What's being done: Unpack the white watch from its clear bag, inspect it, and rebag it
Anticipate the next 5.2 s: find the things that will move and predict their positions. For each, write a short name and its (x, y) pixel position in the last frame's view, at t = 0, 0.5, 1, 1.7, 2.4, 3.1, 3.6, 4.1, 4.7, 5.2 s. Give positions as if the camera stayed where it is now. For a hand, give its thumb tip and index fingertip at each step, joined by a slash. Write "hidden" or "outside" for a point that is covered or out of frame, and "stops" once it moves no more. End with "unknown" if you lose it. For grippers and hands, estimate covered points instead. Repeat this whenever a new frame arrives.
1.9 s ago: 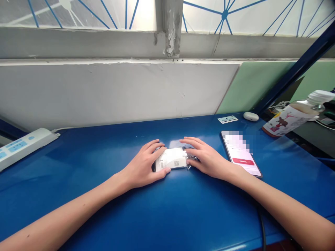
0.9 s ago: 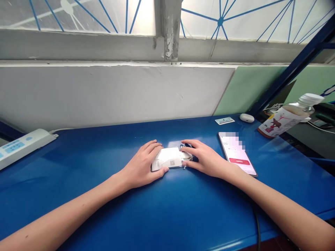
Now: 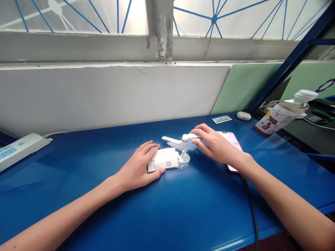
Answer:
white wristwatch: (188, 137) (180, 146) (161, 135) (162, 138) (162, 137) (161, 135) (161, 136) (162, 134) (164, 129) (159, 134)
left hand: (163, 170)/(162, 149) (164, 165)/(164, 137) (166, 152)/(177, 156) (170, 152)/(178, 162) (170, 153)/(178, 162) (167, 149)/(177, 159) (170, 152)/(178, 160) (168, 150)/(176, 159) (162, 143)/(174, 146) (166, 147)/(169, 150)
right hand: (194, 142)/(189, 137) (187, 148)/(181, 143) (159, 117)/(152, 131) (157, 126)/(141, 132) (161, 120)/(141, 128) (153, 128)/(146, 132) (157, 127)/(142, 129) (161, 124)/(145, 126) (164, 112)/(161, 115) (153, 125)/(158, 131)

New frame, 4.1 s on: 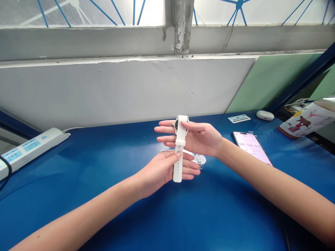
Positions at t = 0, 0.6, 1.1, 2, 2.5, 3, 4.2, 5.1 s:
white wristwatch: (181, 132) (183, 127) (179, 132) (180, 139) (180, 137) (179, 142) (208, 151) (198, 153)
left hand: (188, 150)/(195, 160) (182, 143)/(192, 146) (185, 147)/(188, 150) (187, 149)/(193, 161) (184, 145)/(188, 156) (175, 150)/(178, 147) (182, 167)/(182, 150) (182, 167)/(183, 151)
right hand: (179, 121)/(163, 123) (184, 109)/(181, 113) (173, 123)/(177, 130) (186, 106)/(164, 127) (183, 110)/(165, 126) (200, 146)/(190, 129) (215, 157)/(207, 154) (208, 156)/(203, 154)

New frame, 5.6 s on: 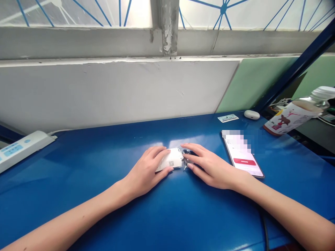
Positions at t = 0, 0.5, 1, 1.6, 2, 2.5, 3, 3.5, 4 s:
right hand: (191, 166)/(182, 160) (193, 162)/(184, 155) (189, 166)/(181, 155) (187, 168)/(177, 158) (186, 168)/(176, 157) (182, 171)/(174, 161) (179, 169)/(177, 166) (184, 160)/(178, 156) (191, 153)/(177, 148)

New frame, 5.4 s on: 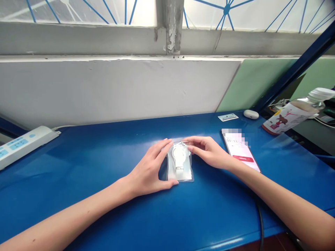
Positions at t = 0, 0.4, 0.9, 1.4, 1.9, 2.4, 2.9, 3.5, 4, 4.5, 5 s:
clear plastic bag with white card and round tag: (180, 163) (178, 162) (178, 160) (178, 159) (177, 160) (177, 159) (178, 159) (177, 157) (173, 154) stops
left hand: (175, 179)/(175, 143) (177, 180)/(173, 145) (173, 179)/(170, 142) (173, 179)/(168, 141) (172, 179)/(167, 141) (172, 175)/(167, 142) (172, 176)/(167, 142) (170, 173)/(167, 140) (165, 162)/(169, 143) (168, 167)/(170, 145) (172, 171)/(166, 145)
right hand: (187, 148)/(180, 143) (190, 178)/(179, 145) (189, 177)/(179, 142) (189, 177)/(182, 140) (189, 175)/(182, 139) (189, 175)/(181, 141) (190, 175)/(182, 140) (190, 173)/(180, 139) (189, 153)/(185, 147) (190, 163)/(182, 141) (192, 164)/(184, 141)

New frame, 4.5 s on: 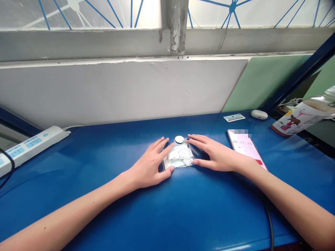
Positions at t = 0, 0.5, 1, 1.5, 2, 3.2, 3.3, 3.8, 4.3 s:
right hand: (194, 164)/(186, 141) (196, 165)/(188, 141) (198, 165)/(189, 140) (199, 166)/(190, 140) (196, 159)/(187, 149) (192, 169)/(187, 144) (192, 169)/(187, 144) (187, 158)/(182, 148) (195, 155)/(181, 146)

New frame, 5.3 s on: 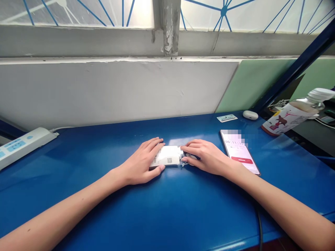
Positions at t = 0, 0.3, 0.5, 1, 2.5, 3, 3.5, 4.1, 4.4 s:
white wristwatch: hidden hidden hidden hidden (190, 134) (202, 121) (187, 141) (178, 133) (169, 136)
clear plastic bag with white card and round tag: (167, 155) (167, 155) (168, 156) (168, 157) (167, 148) (168, 156) (161, 154) stops
left hand: (161, 166)/(167, 146) (164, 167)/(167, 147) (164, 167)/(168, 147) (164, 169)/(167, 148) (160, 160)/(162, 143) (163, 166)/(165, 145) (160, 152)/(161, 143) (178, 158)/(191, 165) (176, 154)/(189, 163)
right hand: (183, 159)/(179, 152) (184, 157)/(179, 153) (184, 160)/(178, 154) (185, 157)/(181, 153) (200, 139)/(189, 128) (214, 125)/(205, 116) (197, 144)/(190, 133) (173, 116)/(172, 136) (163, 121)/(147, 129)

